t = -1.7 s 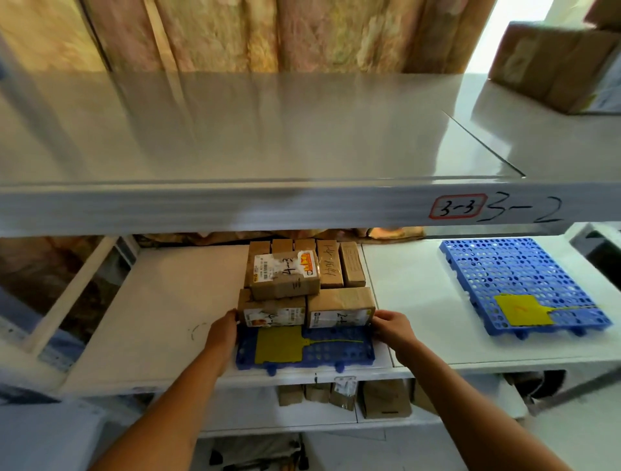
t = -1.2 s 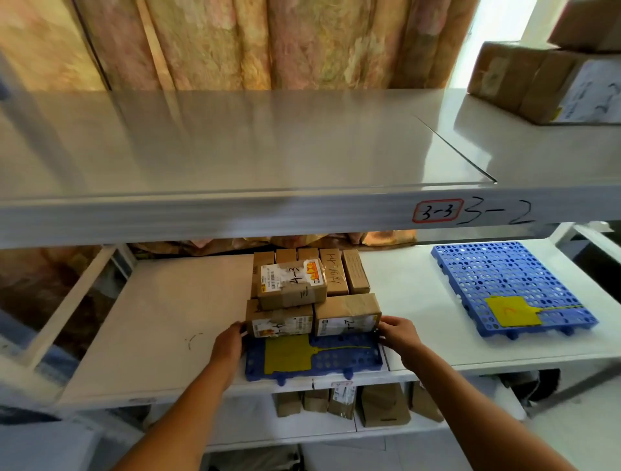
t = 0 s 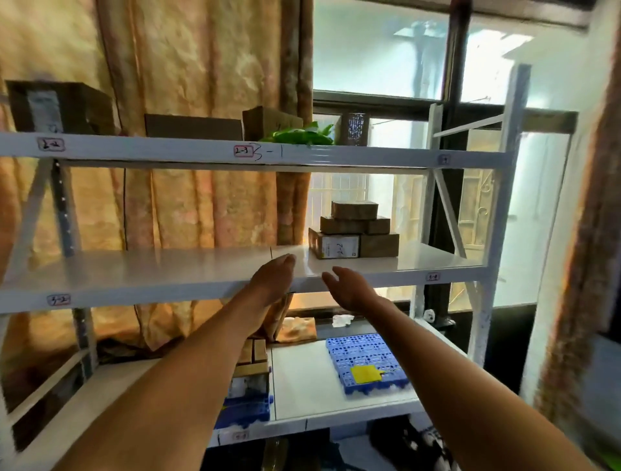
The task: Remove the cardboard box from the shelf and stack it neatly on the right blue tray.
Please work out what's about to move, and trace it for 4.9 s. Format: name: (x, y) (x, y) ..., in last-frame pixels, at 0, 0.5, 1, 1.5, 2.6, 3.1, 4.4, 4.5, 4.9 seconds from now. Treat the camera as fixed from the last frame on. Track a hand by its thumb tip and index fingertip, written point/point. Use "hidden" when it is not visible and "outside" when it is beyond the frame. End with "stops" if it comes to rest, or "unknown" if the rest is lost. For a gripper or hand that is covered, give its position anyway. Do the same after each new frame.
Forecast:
cardboard box with white label marked 4-5: (343, 225) (343, 225) (345, 226) (345, 206) (357, 359) (344, 344) stops
plain taped cardboard box: (354, 210) (354, 210) (350, 210) (370, 194) (385, 363) (365, 347) (360, 339) stops
left hand: (291, 258)/(296, 262) (329, 211)/(316, 210) (337, 230)/(324, 214) (353, 226)/(324, 207) (359, 372)/(344, 367) (346, 345)/(336, 351) (337, 344)/(331, 344) stops
right hand: (324, 272)/(332, 272) (366, 216)/(380, 196) (356, 215)/(355, 198) (365, 206)/(380, 196) (388, 365)/(391, 362) (373, 350)/(372, 353) (369, 341)/(370, 343) (369, 342)/(370, 343) (375, 335)/(373, 342)

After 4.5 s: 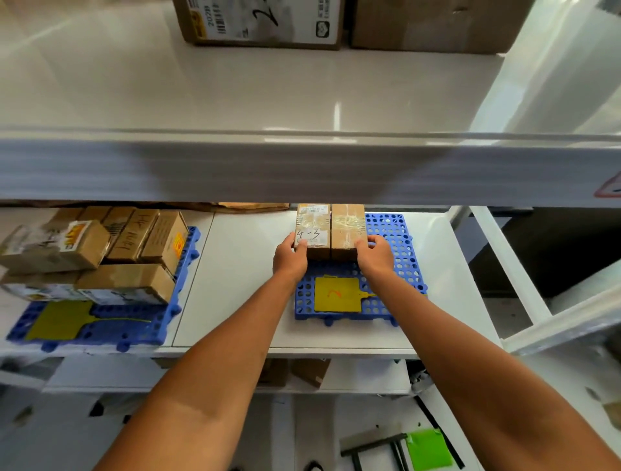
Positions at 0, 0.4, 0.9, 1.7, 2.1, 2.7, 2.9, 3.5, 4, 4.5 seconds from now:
cardboard box with white label marked 2-2: (262, 21) (262, 21) (262, 21) (262, 21) outside outside hidden (21, 410) (296, 387) (341, 267)
taped cardboard box marked 4-2: outside outside outside outside outside hidden hidden (261, 329) (367, 371) (399, 262)
left hand: (301, 239)/(292, 231) (295, 238)/(284, 234) (264, 260)/(259, 236) outside outside unknown
right hand: (361, 240)/(366, 239) (373, 234)/(370, 239) (369, 256)/(391, 236) outside outside unknown

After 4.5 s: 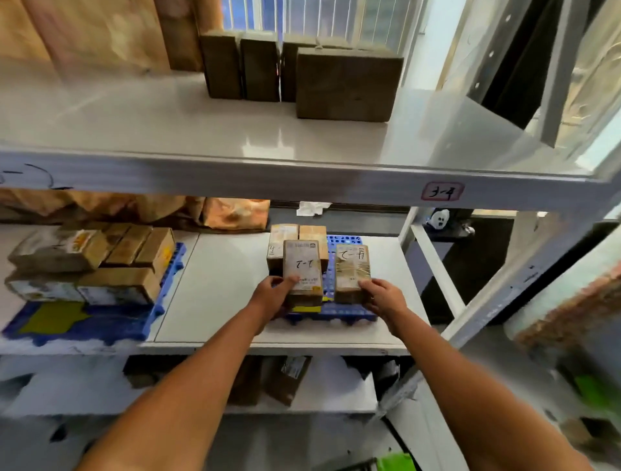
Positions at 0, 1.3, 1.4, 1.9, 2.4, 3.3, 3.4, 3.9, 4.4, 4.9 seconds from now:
cardboard box with white label marked 2-2: (303, 271) (380, 235) (363, 232) (279, 233) stops
taped cardboard box marked 4-2: (352, 272) (341, 251) stops
left hand: (298, 276)/(289, 283) (285, 252)/(292, 252) (272, 255)/(279, 256) (267, 247)/(273, 239) (261, 248)/(254, 240) (80, 246)/(133, 230) (103, 205)/(146, 178) (294, 84)/(268, 72) (309, 104)/(298, 47) (330, 84)/(302, 71)
right hand: (360, 283)/(360, 285) (379, 243)/(393, 245) (365, 235)/(378, 237) (284, 230)/(294, 241) (306, 237)/(311, 251) (284, 273)/(306, 283) (298, 232)/(323, 237) (362, 95)/(422, 51) (411, 42)/(381, 78) (396, 57)/(381, 44)

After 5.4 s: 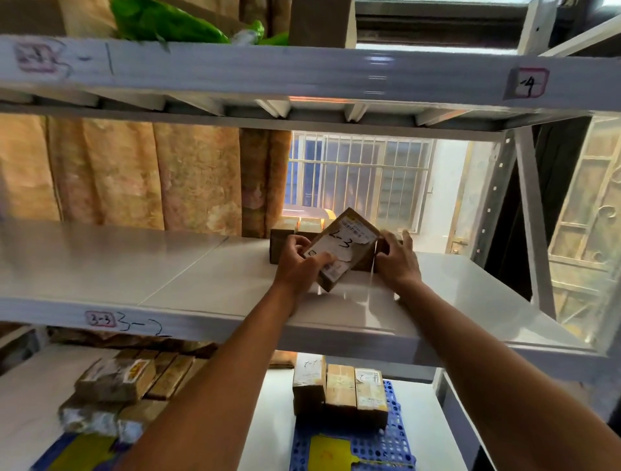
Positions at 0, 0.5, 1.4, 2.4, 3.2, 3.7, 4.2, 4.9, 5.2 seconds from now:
cardboard box with white label marked 2-3: (341, 248) (342, 246) outside (280, 376) (369, 375) (378, 384) stops
taped cardboard box with scribbled label: (396, 233) (397, 232) outside (348, 385) (344, 377) stops
left hand: (332, 252)/(313, 243) (332, 253)/(310, 244) outside (281, 372)/(273, 379) (346, 365)/(342, 375) (315, 377)/(303, 362) (309, 370)/(296, 359) (218, 431)/(226, 397) (142, 383)/(167, 353)
right hand: (377, 253)/(380, 231) (409, 235)/(416, 248) outside (355, 376)/(359, 379) (375, 365)/(379, 365) (389, 381)/(392, 385) (394, 375)/(397, 384) (350, 463)/(366, 443) (283, 414)/(305, 377)

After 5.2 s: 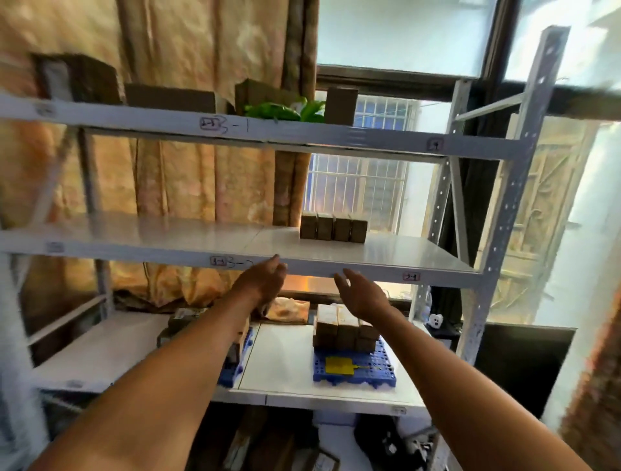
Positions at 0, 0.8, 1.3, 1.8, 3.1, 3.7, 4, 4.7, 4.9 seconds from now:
small cardboard box with white and yellow label: (309, 226) (309, 226) (298, 216) (294, 224) (316, 348) (326, 336) (330, 344) stops
brown cardboard box with handwriting on its side: (325, 227) (325, 227) (317, 218) (317, 225) (350, 348) (381, 349) (382, 349) (371, 350) (372, 350)
left hand: (282, 263)/(278, 261) (309, 216)/(298, 210) (310, 217)/(294, 216) (294, 216)/(282, 221) (312, 359)/(307, 354) (320, 340)/(317, 326) (321, 346)/(320, 330) (321, 344)/(312, 334) (318, 328)/(309, 328)
right hand: (337, 276)/(341, 272) (318, 214)/(327, 202) (313, 214)/(324, 214) (324, 225)/(327, 227) (358, 367)/(363, 364) (386, 358)/(394, 345) (386, 353)/(392, 339) (383, 350)/(385, 335) (387, 332)/(390, 329)

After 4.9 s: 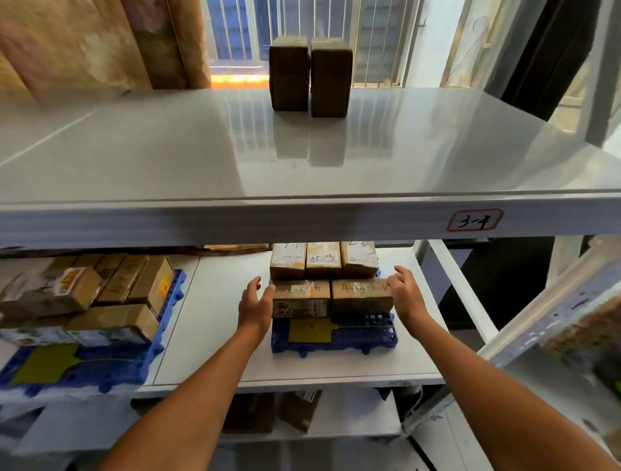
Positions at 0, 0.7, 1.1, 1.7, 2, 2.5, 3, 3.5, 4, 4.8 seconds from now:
cardboard box with white label marked 5-4: (290, 75) (290, 75) (290, 75) (290, 75) (290, 75) (290, 75) (291, 69) (264, 54) (183, 200) (264, 407)
cardboard box with yellow-orange sticker: (331, 79) (331, 79) (331, 79) (331, 79) (331, 79) (331, 79) (324, 71) (327, 40) (293, 230) (338, 423)
left hand: (272, 283)/(261, 277) (278, 265)/(286, 266) (263, 266)/(271, 267) (218, 302)/(223, 273) (47, 326)/(130, 287) (187, 120)/(200, 118) (265, 22)/(271, 62) (271, 41)/(278, 49) (147, 250)/(185, 209) (252, 447)/(241, 425)
right hand: (389, 276)/(393, 266) (378, 260)/(372, 272) (379, 258)/(373, 266) (361, 300)/(377, 295) (270, 339)/(290, 292) (314, 126)/(348, 104) (340, 18)/(340, 77) (322, 27)/(339, 56) (349, 246)/(302, 252) (365, 436)/(356, 435)

